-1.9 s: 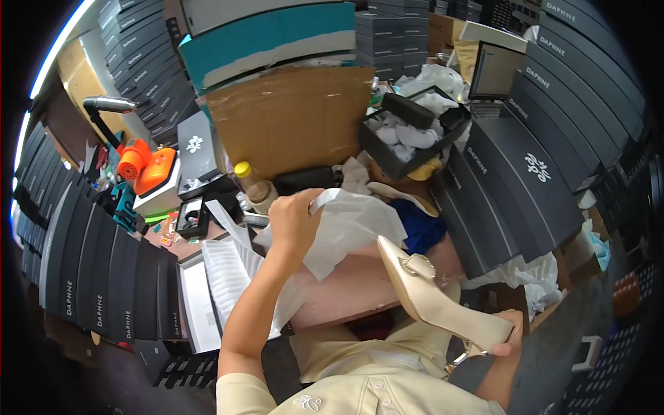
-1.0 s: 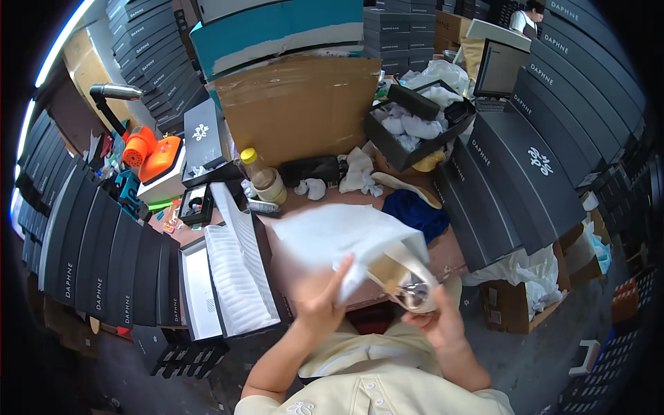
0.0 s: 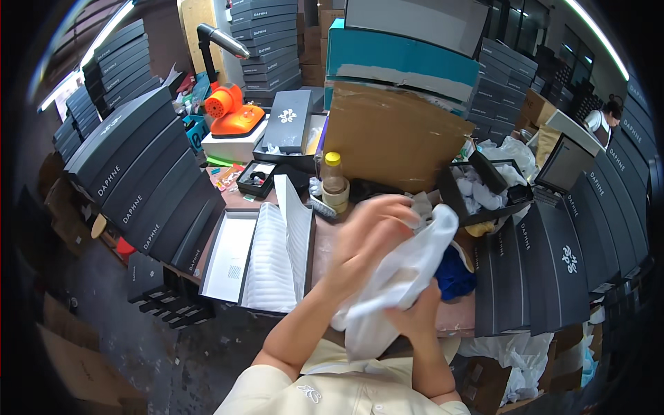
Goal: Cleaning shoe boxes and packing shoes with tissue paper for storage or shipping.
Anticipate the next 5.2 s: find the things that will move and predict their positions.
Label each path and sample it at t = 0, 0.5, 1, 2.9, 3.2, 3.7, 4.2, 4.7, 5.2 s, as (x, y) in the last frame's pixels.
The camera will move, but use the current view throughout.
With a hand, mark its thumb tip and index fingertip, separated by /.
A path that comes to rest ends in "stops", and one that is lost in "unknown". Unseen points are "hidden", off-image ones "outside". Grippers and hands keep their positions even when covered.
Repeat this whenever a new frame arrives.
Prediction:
white dust bag: (396, 282) (399, 323) (279, 272) hidden hidden hidden hidden hidden hidden
dark grey shoe box lid: (230, 255) (230, 255) (230, 255) (182, 210) (287, 235) (280, 255) (310, 260) (584, 258) (591, 250)
dark grey shoe box base: (280, 265) (280, 265) (259, 294) (286, 262) (283, 264) (279, 270) (299, 281) (553, 289) (554, 273)
ribbed white foam sheet: (278, 254) (278, 254) (342, 226) (286, 265) hidden hidden hidden hidden hidden
left hand: (381, 228)/(391, 214) (405, 295)/(411, 285) (326, 274)/(317, 247) (159, 285)/(171, 286) (229, 278)/(239, 275) (254, 260)/(255, 251) (266, 267)/(284, 260) (566, 245)/(546, 222) (500, 287)/(508, 259)
right hand: (384, 300)/(409, 264) (410, 314)/(422, 278) (244, 231)/(248, 215) (256, 242)/(264, 234) (310, 238)/(316, 222) (294, 257)/(314, 241) (340, 260)/(352, 238) (607, 323)/(615, 312) (565, 350)/(582, 343)

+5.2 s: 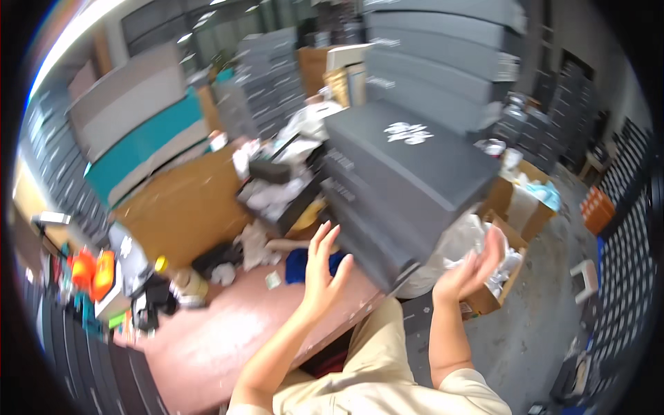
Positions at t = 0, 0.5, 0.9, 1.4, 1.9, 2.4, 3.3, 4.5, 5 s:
dark grey shoe box lid: (410, 147) (410, 147) (410, 147) (416, 143) (405, 142) (424, 171) (415, 147) hidden (415, 140)
dark grey shoe box base: (399, 195) (399, 195) (399, 195) (399, 196) (411, 223) (416, 224) (403, 200) hidden hidden
blue cloth: (303, 266) (296, 279) (286, 127) (476, 188) (514, 194) (420, 123) (452, 264) (323, 275) (322, 279)
small off-white rag: hidden hidden hidden (478, 157) (512, 153) (392, 95) (433, 223) hidden (313, 239)
left hand: (350, 258)/(337, 228) (280, 292)/(292, 285) (289, 124)/(284, 112) (467, 224)/(491, 196) (500, 205)/(509, 189) (418, 119)/(408, 109) (441, 286)/(456, 268) (201, 309)/(182, 297) unknown
right hand: (474, 255)/(493, 230) (297, 292)/(297, 280) (515, 183)/(513, 165) (502, 182)/(497, 165) (485, 186)/(490, 174) (496, 177)/(486, 173) (502, 183)/(497, 174) (342, 274)/(336, 257) (313, 219)/(315, 216)

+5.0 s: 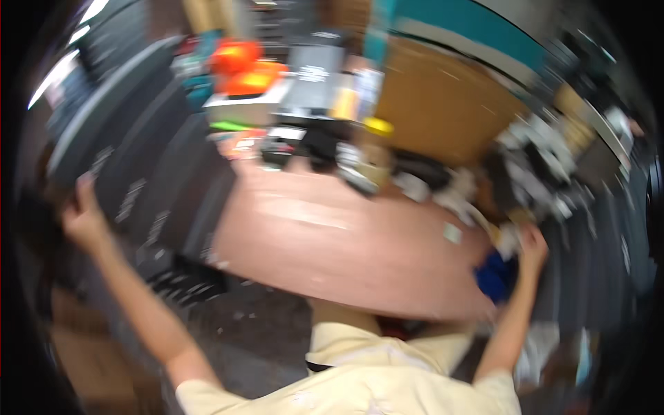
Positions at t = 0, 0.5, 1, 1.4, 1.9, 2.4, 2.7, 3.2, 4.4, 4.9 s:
small off-white rag: (508, 239) (554, 211) (537, 196) stops
dark grey shoe box lid: (104, 119) (149, 120) (351, 264) (358, 267) (363, 258) (339, 216) (250, 196) (265, 219) stops
dark grey shoe box base: (127, 140) (184, 165) hidden hidden hidden (391, 268) (345, 255) stops
ribbed white foam sheet: hidden hidden hidden hidden hidden hidden (354, 256) (422, 242) (449, 222) (449, 222)
white dust bag: hidden hidden hidden hidden hidden hidden hidden (354, 220) (388, 259) (434, 280)
left hand: (83, 178)/(79, 184) (115, 261)/(95, 247) (370, 349)/(365, 345) (314, 293)/(313, 292) (319, 291)/(324, 283) (286, 306)/(286, 252) (263, 265)/(250, 243) (402, 274)/(405, 250) (367, 290)/(322, 268) (361, 232)/(367, 220)
right hand: (526, 228)/(525, 225) (563, 207)/(566, 203) (514, 246)/(516, 236) (396, 293)/(393, 291) (416, 296)/(396, 294) (397, 306)/(388, 283) (368, 288)/(371, 259) (449, 275)/(465, 260) (374, 260)/(409, 236) (496, 302)/(507, 298)

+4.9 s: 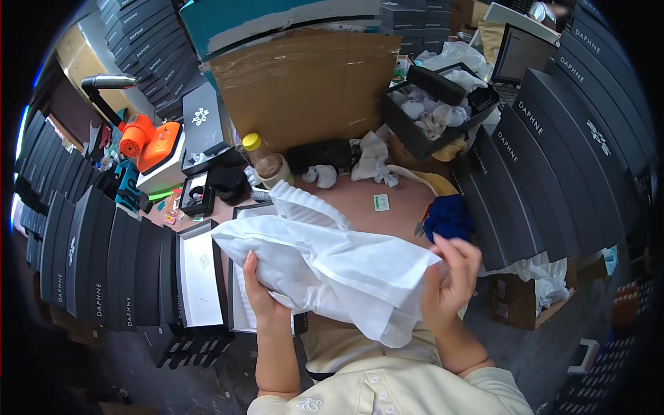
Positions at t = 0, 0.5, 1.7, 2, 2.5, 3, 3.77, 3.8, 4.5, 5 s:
ribbed white foam sheet: (308, 207) (308, 207) (308, 207) (283, 254) (200, 209) stops
white dust bag: (332, 272) (312, 275) (210, 305) (203, 338) (303, 366) (229, 327) (207, 311) stops
white dust bag: hidden hidden hidden hidden (256, 289) (257, 272) (283, 229) (265, 233) (245, 269) (263, 269)
left hand: (247, 255)/(258, 239) (255, 276)/(267, 255) (268, 279)/(261, 268) (173, 324)/(182, 328) (325, 387)/(335, 371) (200, 307)/(198, 298) (215, 252)/(205, 216) (227, 269)/(218, 219) (185, 303)/(193, 249) (189, 284)/(202, 254)
right hand: (418, 266)/(430, 257) (380, 325)/(377, 311) (323, 311)/(312, 303) (302, 306)/(300, 300) (248, 268)/(239, 262) (279, 241)/(257, 243) (345, 286)/(336, 275) (331, 292)/(323, 282) (341, 285)/(340, 282) (359, 265)/(350, 262)

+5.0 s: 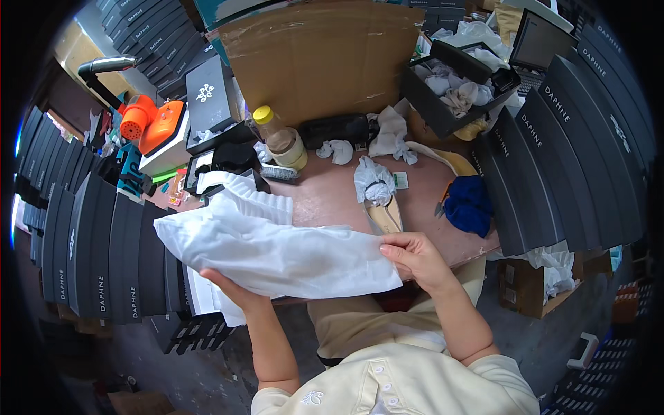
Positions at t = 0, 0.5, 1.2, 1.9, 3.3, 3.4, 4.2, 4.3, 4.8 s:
white dust bag: (280, 254) (289, 269) (309, 270) (223, 236) stops
grey-blue shoe with bow: (381, 204) (381, 204) (381, 204) (381, 204) (349, 253) (348, 253) (349, 255) (352, 255) (339, 250)
grey-blue shoe with bow: hidden hidden hidden (450, 215) (390, 215) stops
translucent tissue toe wrap: (371, 174) (371, 174) (371, 174) (371, 174) (338, 214) (338, 215) (338, 214) (335, 208) (367, 148)
crumpled tissue wad: (379, 193) (379, 193) (379, 193) (379, 193) (337, 230) (337, 229) (355, 174) (326, 156) (326, 156)
translucent tissue toe wrap: hidden hidden hidden (433, 176) (398, 174) stops
left hand: (197, 272)/(210, 238) (206, 249)/(230, 225) (211, 256)/(229, 254) (263, 255)/(251, 258) (368, 290)/(328, 255) (365, 289)/(326, 252) (356, 285)/(331, 253) (358, 286)/(333, 251) (342, 285)/(322, 253)
right hand: (382, 248)/(371, 244) (356, 300)/(342, 275) (366, 302)/(357, 285) (469, 266)/(473, 262) (333, 214)/(341, 214) (335, 215)/(343, 213) (373, 210)/(367, 186) (365, 217)/(358, 201) (393, 138)/(395, 132)

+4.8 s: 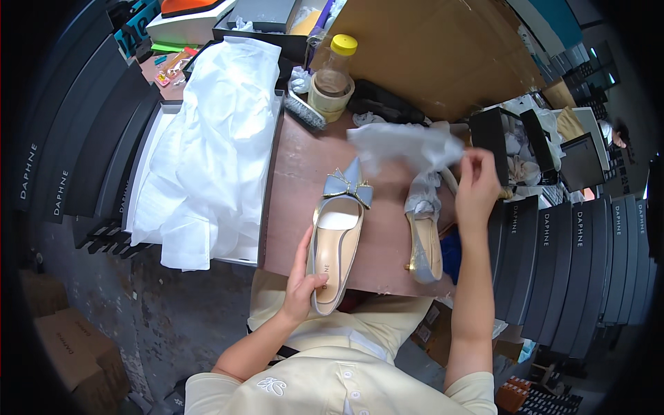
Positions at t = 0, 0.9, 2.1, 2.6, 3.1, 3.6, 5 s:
grey-blue shoe with bow: (338, 237) (341, 218) (345, 209) (375, 210) (366, 216) (329, 222) (329, 222)
grey-blue shoe with bow: (424, 230) (424, 230) (424, 230) (424, 230) (424, 230) (424, 230) (411, 262)
translucent tissue toe wrap: (407, 145) (430, 133) stops
white toe insert: (338, 218) (391, 157) (379, 145) stops
left hand: (324, 277)/(310, 227) (345, 249)/(321, 219) (369, 239)/(328, 211) (399, 242)/(342, 214) (383, 248)/(335, 213) (419, 305)/(407, 260) (412, 285)/(382, 235)
right hand: (455, 161)/(460, 157) (384, 207)/(394, 189) (347, 217)/(350, 205) (374, 186)/(380, 179) (370, 193)/(375, 185) (454, 224)/(454, 205) (427, 205)/(429, 209)

